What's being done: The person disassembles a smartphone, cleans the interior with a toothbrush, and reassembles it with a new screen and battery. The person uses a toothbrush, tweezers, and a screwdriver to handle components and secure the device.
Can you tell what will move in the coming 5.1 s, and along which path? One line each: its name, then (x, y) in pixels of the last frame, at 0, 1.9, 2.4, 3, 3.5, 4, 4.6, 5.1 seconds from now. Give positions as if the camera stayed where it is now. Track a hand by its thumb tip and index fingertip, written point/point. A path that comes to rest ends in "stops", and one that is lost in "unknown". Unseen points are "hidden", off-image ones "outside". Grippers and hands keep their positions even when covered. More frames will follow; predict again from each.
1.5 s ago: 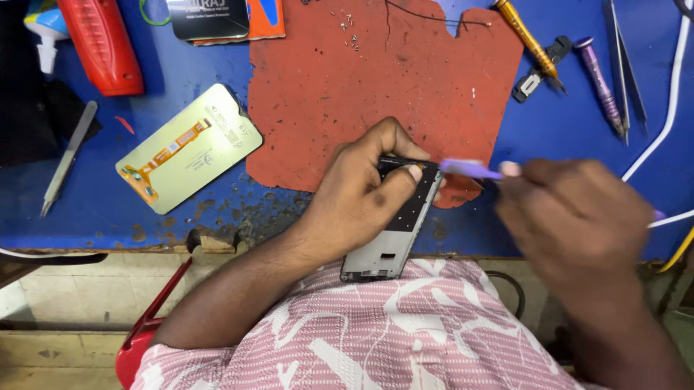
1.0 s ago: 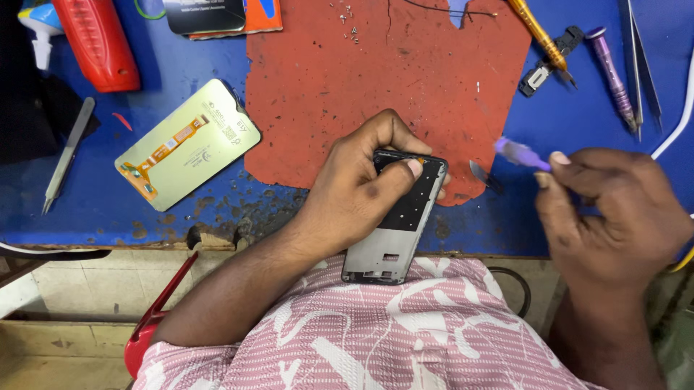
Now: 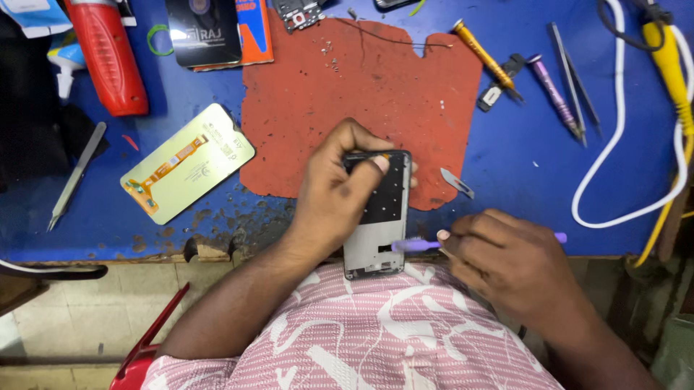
purple toothbrush: (477, 242) (539, 151) stops
grey and black phone frame: (376, 214) (387, 150) (386, 149) (379, 127) (445, 187) (432, 185) (414, 179) (404, 170)
left hand: (383, 158)/(384, 154) (405, 102)/(418, 69) (401, 103)/(415, 67) (376, 100)/(389, 21) (409, 245)/(433, 94) (377, 244)/(382, 78) (343, 219)/(354, 94) (337, 219)/(335, 107)

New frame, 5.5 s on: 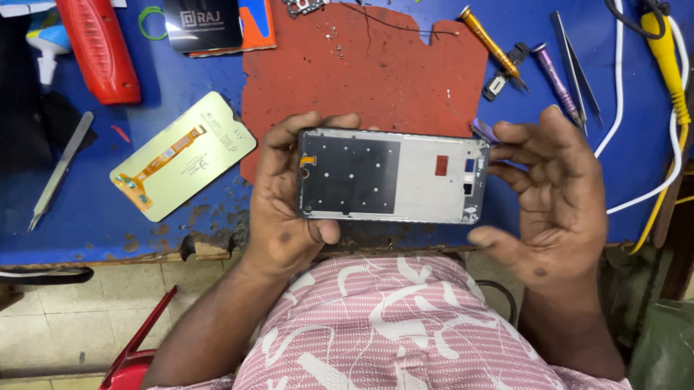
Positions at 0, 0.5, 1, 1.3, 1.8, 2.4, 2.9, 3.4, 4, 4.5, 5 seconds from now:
grey and black phone frame: (393, 177) (386, 175) (380, 175) (390, 177) (348, 170) (367, 184) (329, 166) (264, 229) (228, 256) (241, 264) (267, 268)
black replacement screen with DK printed film: (203, 11) (203, 11) (203, 11) (203, 11) (203, 11) (203, 11) (203, 11) (203, 11) outside outside outside
left hand: (332, 238)/(314, 120) (335, 233)/(307, 125) (334, 241)/(301, 132) (345, 247)/(317, 136) (315, 249)/(275, 136) (335, 258)/(303, 149) (298, 247)/(254, 128) (159, 273)/(208, 119) (122, 312)/(162, 155) (131, 318)/(181, 157) (145, 322)/(203, 132)
right hand: (471, 228)/(552, 119) (543, 179)/(522, 178) (475, 207)/(478, 193) (415, 253)/(410, 213) (398, 243)/(385, 173) (371, 245)/(359, 154) (400, 217)/(406, 183) (379, 5)/outside outside outside (405, 367)/outside

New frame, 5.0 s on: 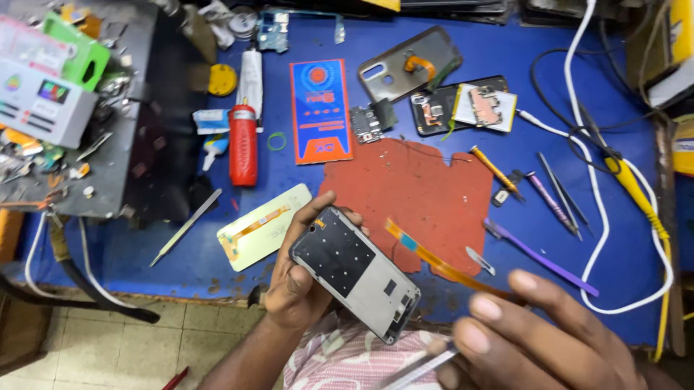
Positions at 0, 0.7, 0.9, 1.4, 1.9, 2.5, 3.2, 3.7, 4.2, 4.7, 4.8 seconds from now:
grey and black phone frame: (356, 274) (428, 235) (427, 230) (419, 229) (418, 240) (426, 251) (421, 258) (417, 257) (416, 251) stops
black replacement screen with DK printed film: (445, 363) (631, 228) (569, 250) (520, 254) (439, 238) (429, 244) (420, 252) (416, 250) (421, 243) (411, 242) (408, 246)
left hand: (298, 273)/(331, 195) (397, 245)/(394, 174) (396, 241)/(390, 172) (395, 253)/(389, 180) (416, 276)/(413, 200) (410, 277)/(414, 204) (411, 243)/(416, 211) (386, 228)/(400, 202) (389, 230)/(392, 196) (394, 236)/(394, 198) (397, 237)/(395, 198)
right hand: (444, 341)/(457, 324) (637, 278)/(598, 213) (534, 295)/(568, 248) (494, 306)/(532, 258) (437, 296)/(453, 243) (431, 302)/(437, 245) (421, 297)/(428, 255) (476, 278)/(470, 274) (477, 275)/(475, 279) (448, 286)/(464, 245) (431, 298)/(442, 256)

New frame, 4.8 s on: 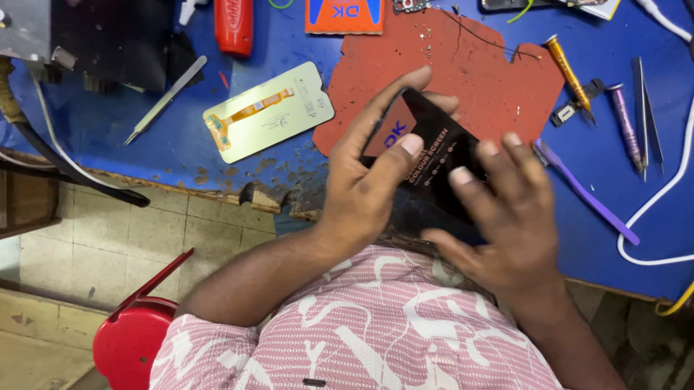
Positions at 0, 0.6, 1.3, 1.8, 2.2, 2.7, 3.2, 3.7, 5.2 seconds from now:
grey and black phone frame: (432, 163) (461, 153) (451, 161) (452, 161) (455, 161) (455, 162) (455, 160) (455, 162) (465, 160)
black replacement screen with DK printed film: (432, 160) (461, 153) (451, 161) (452, 161) (455, 161) (455, 162) (455, 160) (455, 162) (465, 156)
left hand: (414, 142)/(417, 80) (435, 128)/(439, 101) (431, 130)/(432, 114) (427, 130)/(439, 110) (430, 130)/(442, 112) (431, 131)/(442, 112) (431, 130)/(444, 107) (429, 131)/(446, 107) (395, 144)/(440, 94)
right hand: (443, 218)/(470, 170) (490, 193)/(485, 161) (479, 197)/(473, 165) (474, 200)/(479, 155) (475, 199)/(481, 156) (480, 198)/(481, 162) (480, 199)/(479, 158) (478, 201)/(480, 160) (488, 183)/(487, 172)

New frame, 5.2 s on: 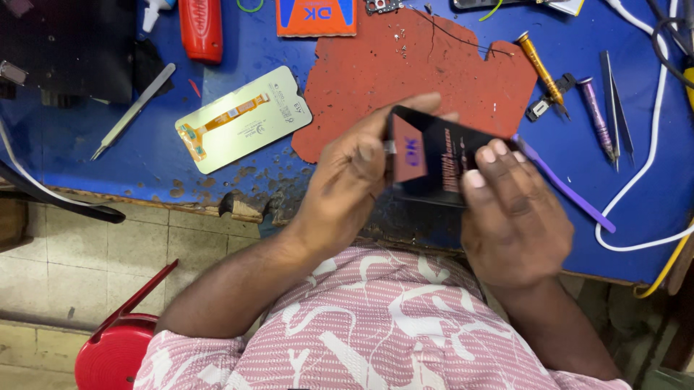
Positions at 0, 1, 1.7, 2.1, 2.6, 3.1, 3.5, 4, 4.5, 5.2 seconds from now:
grey and black phone frame: (450, 163) (453, 167) (434, 151) (424, 151) (420, 142) (424, 131) (424, 132) (430, 117) (428, 107) (451, 119)
black replacement screen with DK printed film: (450, 158) (453, 165) (434, 149) (424, 149) (420, 140) (424, 129) (425, 130) (430, 116) (428, 104) (452, 117)
left hand: (379, 149)/(424, 96) (414, 165)/(426, 109) (406, 151)/(411, 137) (401, 149)/(404, 126) (424, 162)/(405, 144) (423, 165)/(412, 130) (416, 166)/(410, 135) (429, 188)/(423, 141) (433, 182)/(428, 149) (427, 175)/(431, 160)
right hand: (473, 183)/(473, 173) (515, 180)/(524, 158) (483, 180)/(484, 160) (472, 184)/(470, 155) (472, 178)/(465, 158) (465, 182)/(473, 152) (466, 184)/(473, 160) (479, 182)/(481, 166) (477, 162)/(471, 148) (469, 177)/(478, 161)

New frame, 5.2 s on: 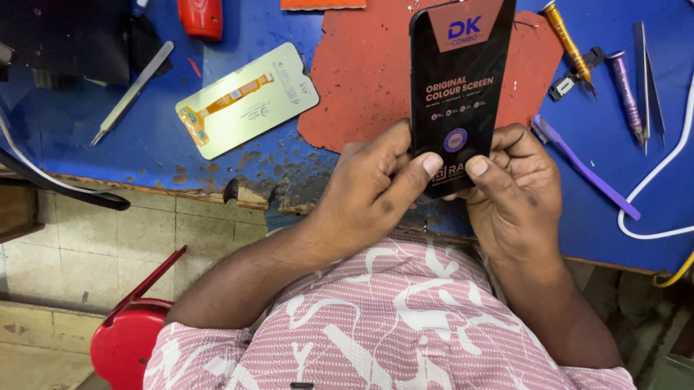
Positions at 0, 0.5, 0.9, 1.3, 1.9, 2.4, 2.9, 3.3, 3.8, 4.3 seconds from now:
grey and black phone frame: (459, 97) (437, 116) (404, 149) (400, 148) (409, 152) (400, 149) (398, 174) (412, 193) stops
black replacement screen with DK printed film: (460, 95) (437, 116) (404, 149) (400, 148) (409, 152) (400, 149) (398, 174) (412, 193) stops
left hand: (432, 160)/(436, 143) (436, 162)/(423, 125) (429, 219)/(405, 77) (414, 221)/(404, 88) (380, 194)/(411, 89) (299, 135)/(406, 54) (334, 107)/(442, 102) (365, 116)/(459, 100) (381, 122)/(468, 131) (378, 120)/(462, 127)
right hand: (478, 160)/(488, 143) (476, 174)/(499, 159) (448, 185)/(448, 178) (435, 195)/(441, 185) (419, 219)/(479, 180) (392, 227)/(471, 182) (467, 184)/(490, 166) (489, 166)/(495, 147) (482, 172)/(491, 92) (433, 194)/(443, 169)

